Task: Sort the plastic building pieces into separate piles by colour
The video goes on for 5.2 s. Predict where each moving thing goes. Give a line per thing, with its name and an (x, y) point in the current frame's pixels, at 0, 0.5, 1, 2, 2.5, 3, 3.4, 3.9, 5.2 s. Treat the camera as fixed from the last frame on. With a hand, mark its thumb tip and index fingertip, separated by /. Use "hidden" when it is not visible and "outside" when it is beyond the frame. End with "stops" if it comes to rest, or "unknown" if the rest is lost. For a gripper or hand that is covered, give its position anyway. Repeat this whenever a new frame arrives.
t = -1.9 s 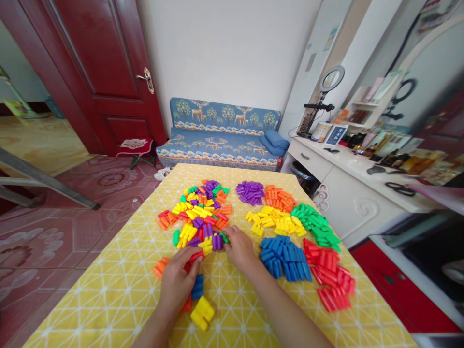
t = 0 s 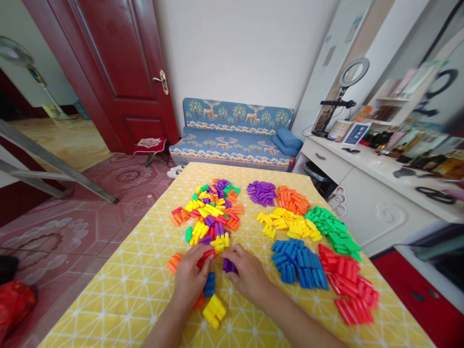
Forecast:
purple three-tube piece: (229, 265) (244, 233) (248, 194) hidden hidden hidden hidden hidden hidden
purple building piece: (220, 229) (220, 229) (220, 229) (216, 229) (211, 243) (235, 223) (263, 191) hidden hidden
right hand: (230, 276)/(222, 258) (245, 233)/(241, 227) (249, 196)/(248, 192) (212, 235)/(218, 231) (213, 243)/(214, 234) (238, 222)/(238, 218) (262, 191)/(261, 189) (258, 193)/(253, 187) (204, 236)/(191, 230)

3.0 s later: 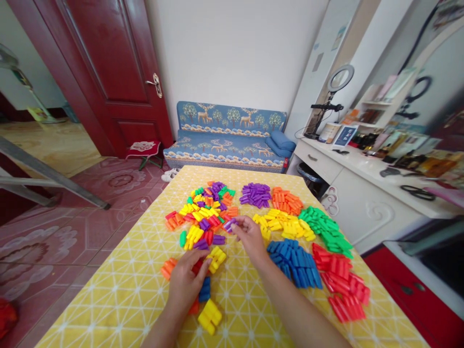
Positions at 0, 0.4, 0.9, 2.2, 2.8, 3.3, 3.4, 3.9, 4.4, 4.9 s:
purple building piece: (230, 225) (258, 193) hidden hidden hidden hidden hidden hidden hidden hidden
yellow building piece: (196, 234) (196, 234) (196, 234) hidden (210, 234) (287, 214) (290, 216) hidden hidden hidden
left hand: (209, 259)/(210, 254) (209, 259)/(210, 254) (208, 259)/(210, 254) (209, 259)/(210, 256) (209, 259)/(210, 255) (208, 259)/(210, 255) (208, 259)/(210, 255) (208, 258)/(209, 255) (208, 258)/(210, 255) (206, 255)/(197, 235)
right hand: (232, 224)/(233, 221) (257, 193)/(255, 191) (252, 195)/(248, 189) (199, 240)/(185, 234) (210, 236)/(207, 230) (288, 209)/(287, 208) (292, 211)/(291, 212) (289, 211)/(287, 211) (218, 236)/(205, 224) (212, 232)/(210, 225)

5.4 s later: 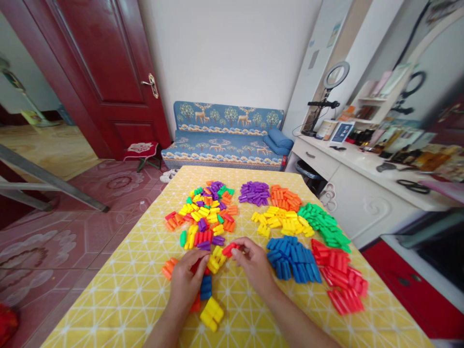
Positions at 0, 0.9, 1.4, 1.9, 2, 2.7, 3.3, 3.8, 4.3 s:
red building piece: (231, 249) (351, 258) hidden hidden hidden hidden hidden hidden hidden
orange three-tube piece: (229, 226) (229, 226) (229, 226) (227, 227) (228, 231) (230, 241) stops
small red building piece: hidden hidden hidden hidden hidden (229, 223) (263, 206) (263, 208) (264, 211)
right hand: (234, 249)/(232, 246) (351, 256)/(345, 253) (254, 247)/(246, 244) (228, 232)/(225, 224) (230, 235)/(227, 227) (233, 227)/(227, 218) (263, 205)/(260, 204) (257, 207)/(256, 208) (204, 242)/(198, 239)

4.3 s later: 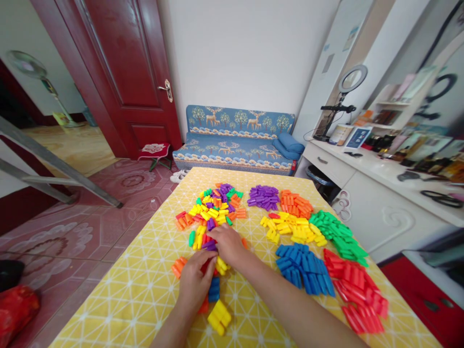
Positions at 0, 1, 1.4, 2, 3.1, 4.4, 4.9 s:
red three-tube piece: (208, 237) (221, 236) (282, 227) (288, 234) stops
red two-tube piece: hidden (205, 238) (205, 238) (205, 238) (202, 235) (268, 227) (268, 227)
right hand: (212, 243)/(207, 239) (226, 235)/(223, 227) (284, 224)/(279, 221) (291, 229)/(286, 225) (200, 242)/(201, 236) (246, 241)/(242, 237) (240, 254)/(239, 249)

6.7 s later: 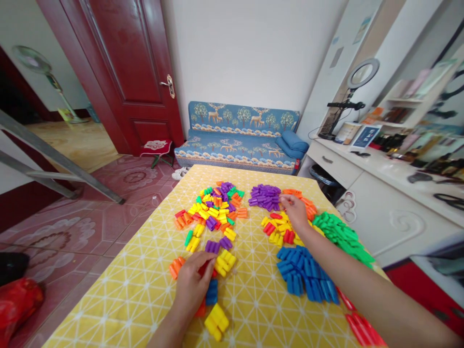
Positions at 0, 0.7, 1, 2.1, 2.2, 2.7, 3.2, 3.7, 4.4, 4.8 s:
yellow multi-tube block: (225, 262) (230, 250) (229, 253) (229, 247) (230, 245) (231, 244) (228, 246) hidden hidden hidden
yellow stacked block: (216, 322) (216, 322) (215, 321) (224, 263) (223, 262) (223, 264) (225, 263) (225, 263) hidden hidden
red tube block: hidden (213, 265) (213, 255) (213, 255) (213, 255) (213, 255) (213, 255) hidden hidden hidden
blue building piece: (212, 292) (212, 292) (206, 293) (204, 258) (204, 258) (204, 258) (204, 258) (204, 258) (204, 258) hidden
bunch of mixed-colour pieces: (228, 190) (228, 190) (228, 190) (228, 190) (228, 190) (233, 193) (230, 205) (225, 221) (225, 221) hidden
left hand: (213, 260)/(218, 258) (209, 258)/(213, 253) (195, 257)/(201, 244) (222, 209)/(226, 201) (227, 202)/(227, 188) (243, 197)/(240, 189) (232, 209)/(236, 205) (213, 223)/(217, 210) (232, 232)/(229, 216) (236, 234)/(239, 225)
right hand: (282, 198)/(280, 197) (228, 254)/(226, 241) (204, 347)/(206, 280) (229, 250)/(234, 234) (230, 251)/(234, 235) (228, 250)/(236, 234) (243, 241)/(251, 228) (240, 240)/(247, 227) (233, 241)/(240, 223) (236, 241)/(237, 228)

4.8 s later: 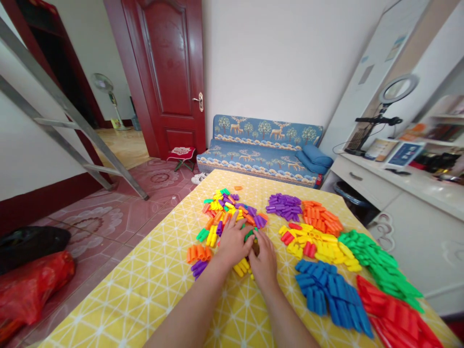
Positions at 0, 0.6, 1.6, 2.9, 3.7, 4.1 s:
green tube piece: (249, 234) (249, 235) (252, 236) (262, 234) (376, 235) hidden
left hand: (253, 236)/(256, 228) (251, 236)/(254, 227) (247, 227)/(252, 225) (254, 235)/(258, 230) stops
right hand: (253, 244)/(253, 231) (253, 245)/(253, 232) (254, 242)/(257, 230) (264, 240)/(264, 235) (375, 235)/(378, 232) (376, 237)/(377, 236)

